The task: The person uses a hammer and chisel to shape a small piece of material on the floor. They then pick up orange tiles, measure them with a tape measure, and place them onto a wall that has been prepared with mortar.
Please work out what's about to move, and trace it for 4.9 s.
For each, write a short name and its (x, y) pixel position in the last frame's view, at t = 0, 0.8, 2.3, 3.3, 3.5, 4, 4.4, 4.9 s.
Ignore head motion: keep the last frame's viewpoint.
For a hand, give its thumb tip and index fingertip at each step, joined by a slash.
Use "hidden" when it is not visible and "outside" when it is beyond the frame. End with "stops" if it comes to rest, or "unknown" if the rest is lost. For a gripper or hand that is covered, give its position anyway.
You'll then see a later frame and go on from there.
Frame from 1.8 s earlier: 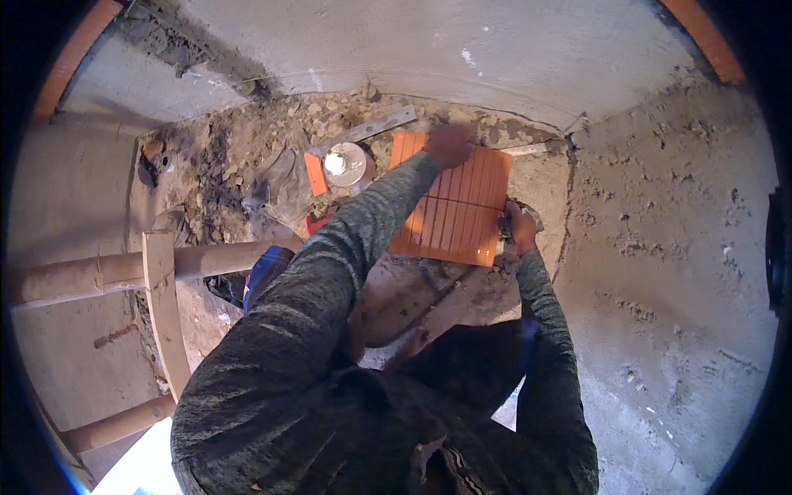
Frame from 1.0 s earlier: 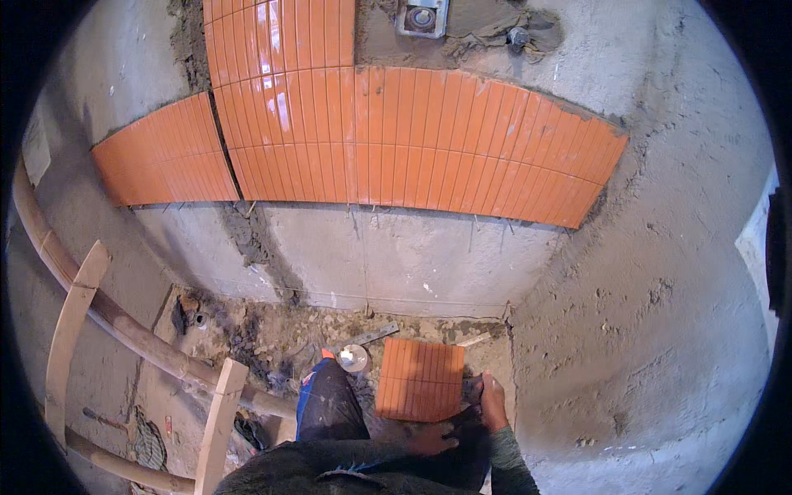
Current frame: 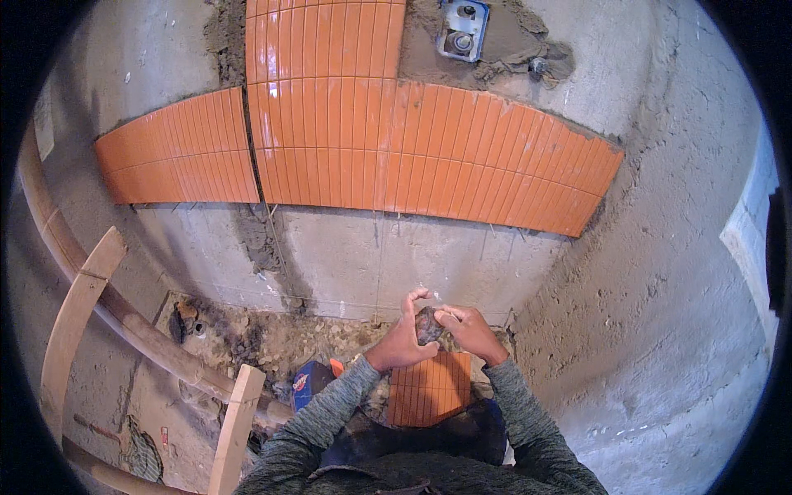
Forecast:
tape measure: (427, 324) (414, 282) (431, 180) stops
white-tipped marker pen: (450, 313) (449, 265) (476, 80) stops
left hand: (435, 343)/(423, 292) (402, 261)/(413, 258) (433, 157)/(436, 184) (437, 153)/(439, 175) stops
right hand: (440, 318)/(437, 314) (441, 277)/(441, 270) (454, 82)/(456, 89) (459, 76)/(456, 79) stops

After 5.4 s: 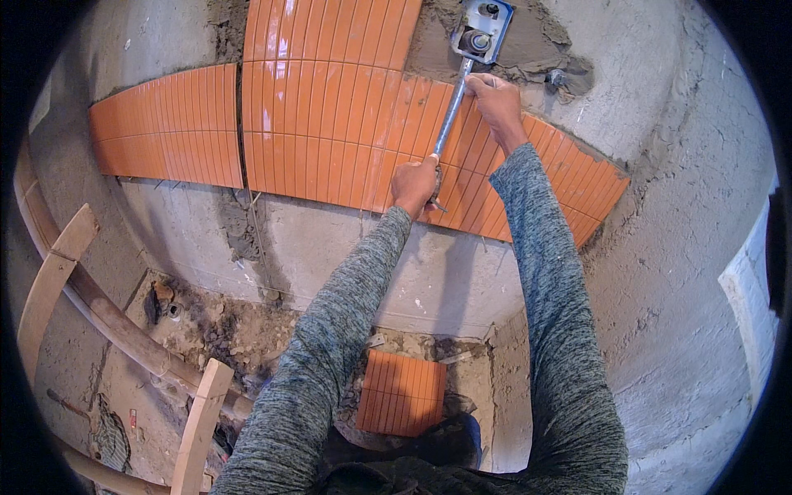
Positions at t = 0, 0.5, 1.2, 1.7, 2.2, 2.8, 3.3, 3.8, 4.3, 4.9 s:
tape measure: (431, 182) (431, 181) (415, 220) (397, 361) (383, 362) (369, 374) (363, 388) (373, 399) (391, 407) (391, 408)
orange ribbed tile: (401, 394) (401, 394) (401, 394) (401, 394) (403, 396) (400, 407) (409, 410) (417, 407) stops
white-tipped marker pen: (488, 82) (488, 83) (485, 345) (468, 427) hidden hidden (443, 443) (471, 447) (459, 462) (447, 461)
wooden-handled hammer: hidden hidden hidden (389, 460) (389, 448) (439, 458) (456, 452) stops
left hand: (434, 155)/(436, 180) (434, 155)/(436, 179) (425, 203)/(423, 219) (404, 350)/(393, 355) (396, 358)/(385, 363) (383, 371)/(367, 372) (378, 380)/(373, 387) (385, 403)/(378, 397) (398, 413)/(392, 406) (397, 412)/(389, 405)
right hand: (467, 79)/(465, 80) (467, 80)/(465, 82) (508, 186)/(506, 198) (451, 426)/(450, 429) (394, 444)/(398, 444) (442, 461)/(443, 456) (433, 443)/(432, 441) (467, 443)/(463, 443) (463, 458)/(458, 456) (450, 458)/(448, 455)

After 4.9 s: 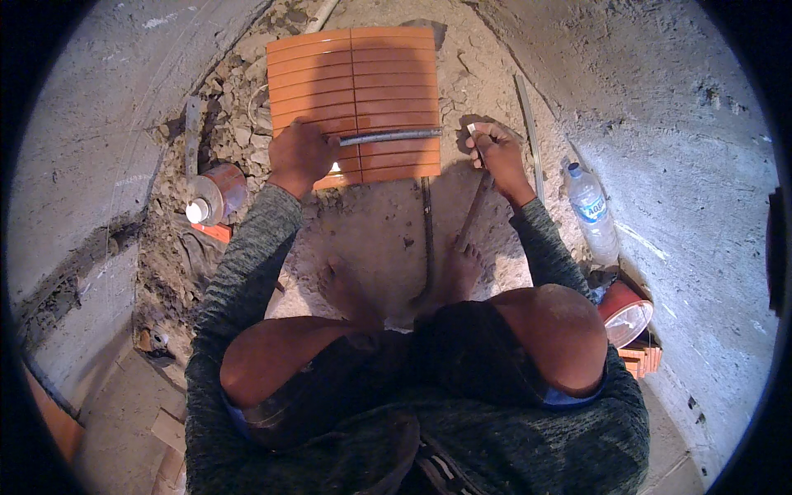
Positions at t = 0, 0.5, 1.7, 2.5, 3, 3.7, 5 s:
white-tipped marker pen: (476, 141) (452, 147) (445, 124) (431, 109) (432, 108) (440, 114) (452, 124)
right hand: (478, 134)/(470, 130) (451, 141)/(444, 133) (441, 127)/(437, 122) (422, 117)/(422, 119) (422, 115)/(421, 120) (424, 121)/(425, 118) (443, 132)/(437, 126)

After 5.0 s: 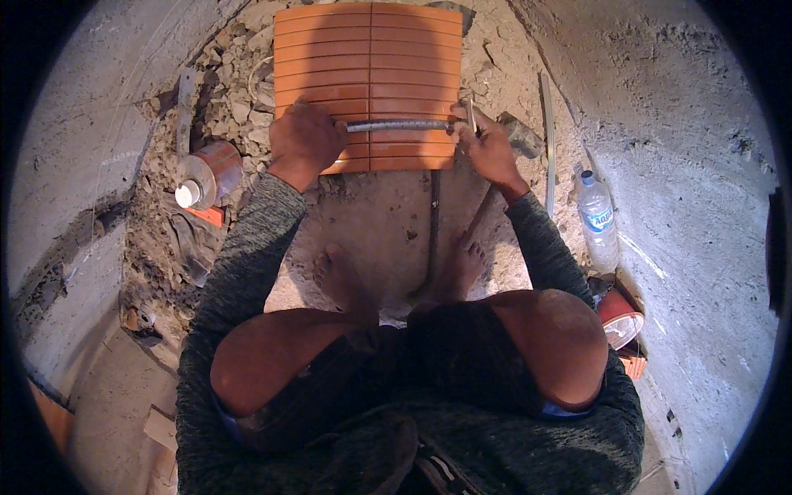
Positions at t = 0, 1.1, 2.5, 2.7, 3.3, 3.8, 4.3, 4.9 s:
white-tipped marker pen: (470, 116) (437, 130) (437, 131) (437, 130) (436, 129) stops
right hand: (460, 125)/(453, 117) (438, 127)/(438, 131) (439, 127)/(439, 130) (435, 130)/(437, 127) stops

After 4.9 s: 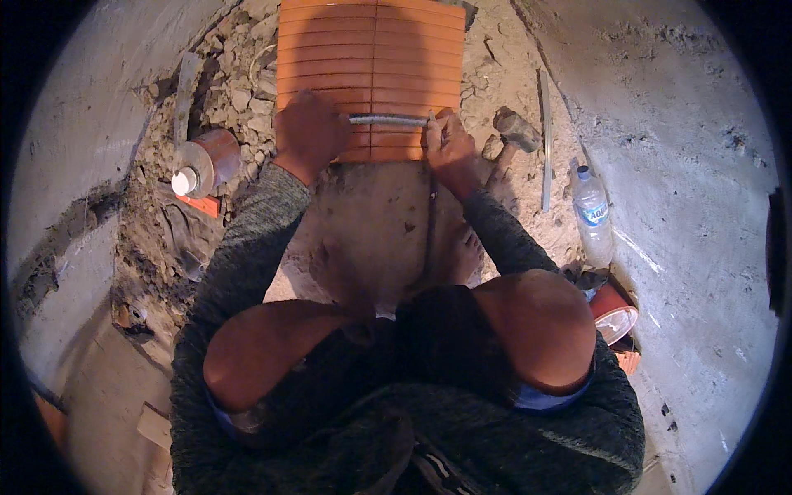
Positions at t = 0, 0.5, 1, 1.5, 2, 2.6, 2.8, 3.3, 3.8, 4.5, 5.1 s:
tape measure: (334, 120) (336, 120) (335, 120) (338, 128) (289, 150) hidden hidden hidden hidden hidden hidden
white-tipped marker pen: (432, 121) (436, 116) (434, 118) (458, 124) (474, 104) outside hidden hidden hidden hidden hidden
left hand: (342, 114)/(324, 113) (341, 114)/(324, 114) (341, 116)/(324, 113) (346, 122)/(327, 123) (300, 140)/(298, 139) unknown
right hand: (433, 125)/(438, 122) (436, 120)/(440, 118) (436, 119)/(439, 120) (461, 127)/(458, 131) (473, 112)/(473, 109) outside unknown

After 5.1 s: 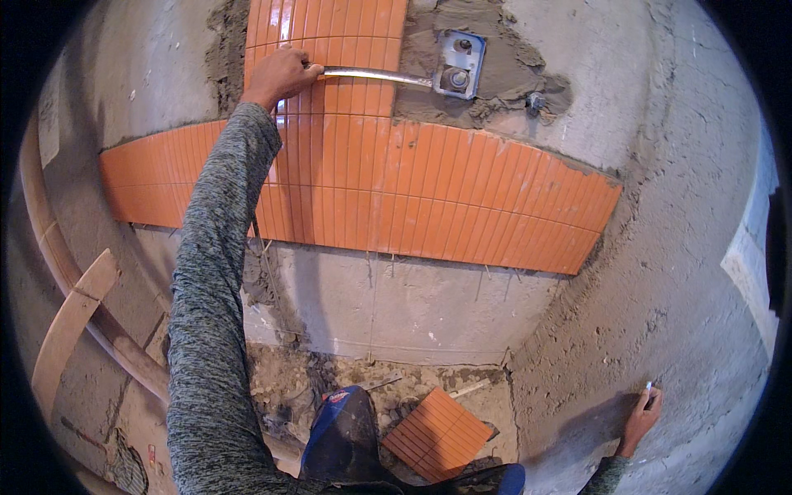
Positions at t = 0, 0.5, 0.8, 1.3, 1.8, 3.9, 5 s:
tape measure: (304, 69) (303, 75) (303, 75) (304, 77) (309, 79) hidden (443, 416)
white-tipped marker pen: (647, 391) (648, 390) (647, 389) (647, 390) (628, 329) hidden outside
left hand: (319, 67)/(302, 69) (318, 73)/(300, 77) (317, 72)/(300, 77) (319, 76)/(300, 78) (322, 77)/(304, 81) (296, 170)/(292, 176) (443, 423)/(447, 415)
right hand: (649, 391)/(646, 395) (649, 389)/(646, 394) (649, 389)/(647, 393) (649, 389)/(647, 394) (623, 329)/(619, 333) (501, 277)/(498, 287) outside

